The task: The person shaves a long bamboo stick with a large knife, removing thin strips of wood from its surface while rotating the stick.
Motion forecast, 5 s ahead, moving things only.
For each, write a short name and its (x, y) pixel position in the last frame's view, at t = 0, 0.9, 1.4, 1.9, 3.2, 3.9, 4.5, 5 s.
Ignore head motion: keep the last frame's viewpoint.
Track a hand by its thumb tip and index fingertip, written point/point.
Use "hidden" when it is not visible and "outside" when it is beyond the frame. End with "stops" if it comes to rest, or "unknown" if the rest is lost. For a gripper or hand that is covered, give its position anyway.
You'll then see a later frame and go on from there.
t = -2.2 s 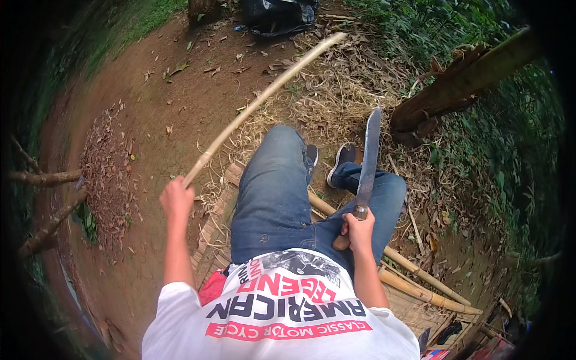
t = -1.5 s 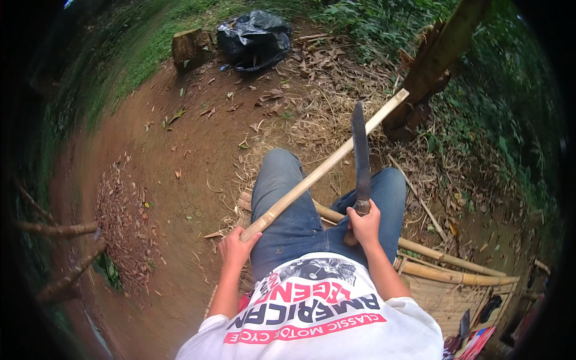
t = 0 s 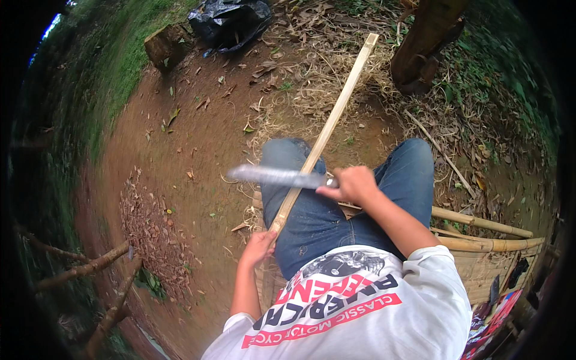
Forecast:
long bamboo stick: (324, 137) (321, 132) (324, 133) (327, 131) (203, 81) (172, 174) (140, 221) (135, 214)
large knife: (297, 179) (321, 125) (299, 152) (320, 115) (309, 125) (282, 166) (277, 172) (260, 186)
left hand: (274, 231)/(273, 246) (276, 228)/(274, 244) (278, 224)/(275, 243) (283, 221)/(278, 239) (226, 150)/(239, 168) (171, 160)/(187, 154) (147, 206)/(159, 190) (142, 202)/(154, 189)
right hand: (318, 192)/(342, 183) (345, 137)/(366, 138) (323, 164)/(344, 160) (341, 135)/(360, 138) (307, 190)/(316, 196) (288, 214)/(275, 212) (293, 232)/(296, 222) (291, 237)/(287, 228)

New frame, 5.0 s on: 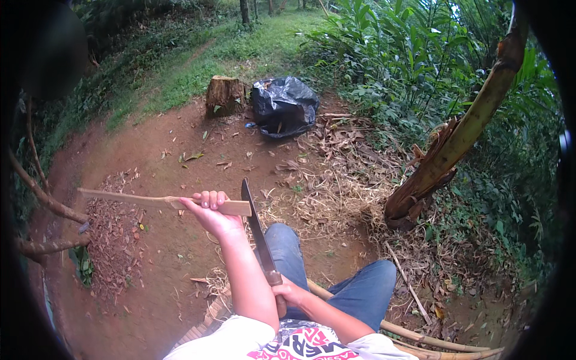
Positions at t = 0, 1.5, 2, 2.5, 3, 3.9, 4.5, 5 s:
long bamboo stick: (167, 202) (327, 261) (316, 257) (309, 245) (302, 230) (310, 233) (306, 227) (308, 232)
large knife: (262, 246) (321, 249) (308, 238) (296, 236) (295, 225) (355, 184) (281, 236) (298, 236)
left hand: (178, 198)/(197, 197) (244, 307)/(233, 303) (236, 312)/(226, 318) (235, 309)/(222, 318) (237, 304)/(224, 314) (239, 302)/(227, 310) stops
right hand: (267, 293)/(267, 285) (336, 267)/(354, 274) (328, 249)/(348, 251) (317, 247)/(337, 248) (312, 244)/(329, 248) (363, 206)/(374, 214) (300, 252)/(320, 254) (316, 247)/(339, 242)

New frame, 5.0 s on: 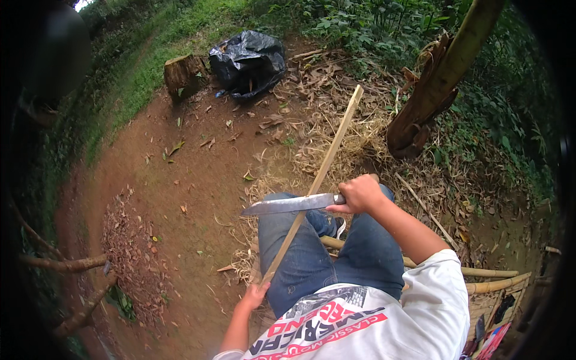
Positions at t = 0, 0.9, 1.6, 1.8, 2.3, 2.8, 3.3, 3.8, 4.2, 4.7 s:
long bamboo stick: (313, 189) (309, 189) (315, 191) (308, 182) (311, 179) (312, 186) (314, 185) (309, 186) (316, 183) (326, 188)
large knife: (304, 203) (300, 196) (315, 172) (287, 195) (296, 177) (319, 157) (330, 147) (297, 208) (308, 173) (344, 134)
left hand: (268, 284)/(263, 296) (267, 286)/(264, 288) (268, 284)/(266, 288) (267, 283)/(264, 285) (267, 282)/(265, 284) (268, 281)/(265, 285) (268, 284)/(265, 286) (268, 285)/(265, 284) (271, 282)/(266, 287) (272, 281)/(266, 290)
right hand: (328, 210)/(351, 196) (322, 203)/(347, 195) (337, 185)/(359, 180) (313, 210)/(337, 202) (320, 197)/(345, 191) (340, 180)/(363, 176) (349, 167)/(370, 162) (323, 205)/(345, 191) (334, 190)/(357, 181) (366, 150)/(388, 145)

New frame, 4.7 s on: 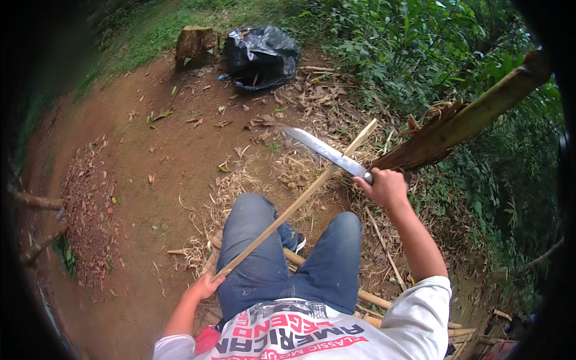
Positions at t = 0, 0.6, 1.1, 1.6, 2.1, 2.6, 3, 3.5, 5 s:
long bamboo stick: (299, 202) (299, 202) (291, 198) (299, 222) (301, 223) (300, 225) (292, 226) (295, 224) (300, 224)
large knife: (337, 157) (366, 126) (270, 214) (283, 219) (345, 190) (331, 199) (316, 205) (355, 173) (356, 171)
left hand: (224, 279)/(216, 286) (222, 281)/(212, 288) (221, 280)/(216, 282) (220, 283)/(209, 286) (214, 281)/(209, 281) (217, 283)/(210, 281) (220, 290)/(209, 285) stops
right hand: (353, 179)/(374, 181) (377, 160)/(392, 169) (292, 239)/(311, 236) (312, 253)/(316, 245) (332, 229)/(339, 229) (331, 241)/(336, 237) (320, 246)/(324, 242) (347, 211)/(351, 208) (353, 213)/(357, 209)

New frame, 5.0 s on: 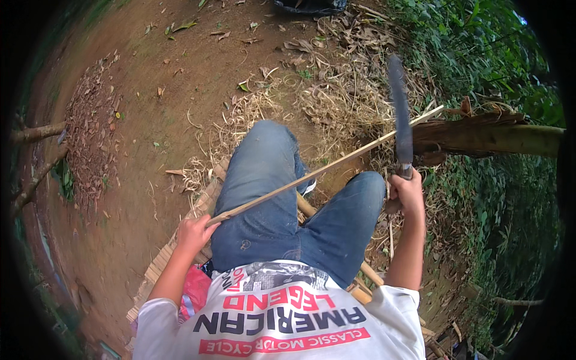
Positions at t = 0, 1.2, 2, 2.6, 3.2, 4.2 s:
large knife: (403, 133) (399, 139) (360, 147) (365, 155) (357, 158) (390, 147)
right hand: (386, 179)/(391, 176) (373, 185)/(378, 181) (364, 194)/(369, 189) (358, 208)/(365, 200) (355, 213)/(363, 204) (364, 200)/(372, 193)

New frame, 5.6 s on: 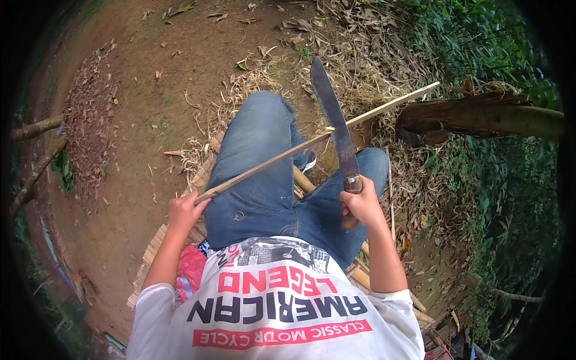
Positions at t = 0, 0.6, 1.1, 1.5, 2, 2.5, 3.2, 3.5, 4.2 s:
long bamboo stick: (315, 140) (318, 141) (323, 143) (315, 132) (317, 133) (311, 133) (298, 111) (302, 102) (296, 102)
large knife: (342, 140) (361, 129) (343, 145) (316, 147) (352, 128) (335, 125) (313, 118) (295, 129) (292, 126)
left hand: (210, 200)/(199, 196) (213, 200)/(202, 194) (212, 198)/(203, 191) (212, 198)/(202, 192) (214, 198)/(203, 192) (217, 198)/(207, 191) (233, 184)/(221, 178) (236, 174)/(224, 169) (239, 171)/(226, 168)
right hand: (349, 190)/(353, 181) (360, 183)/(364, 174) (340, 209)/(347, 196) (327, 200)/(331, 190) (336, 186)/(340, 178) (323, 183)/(327, 176) (311, 172)/(313, 164) (309, 179)/(311, 171) (298, 183)/(300, 175)

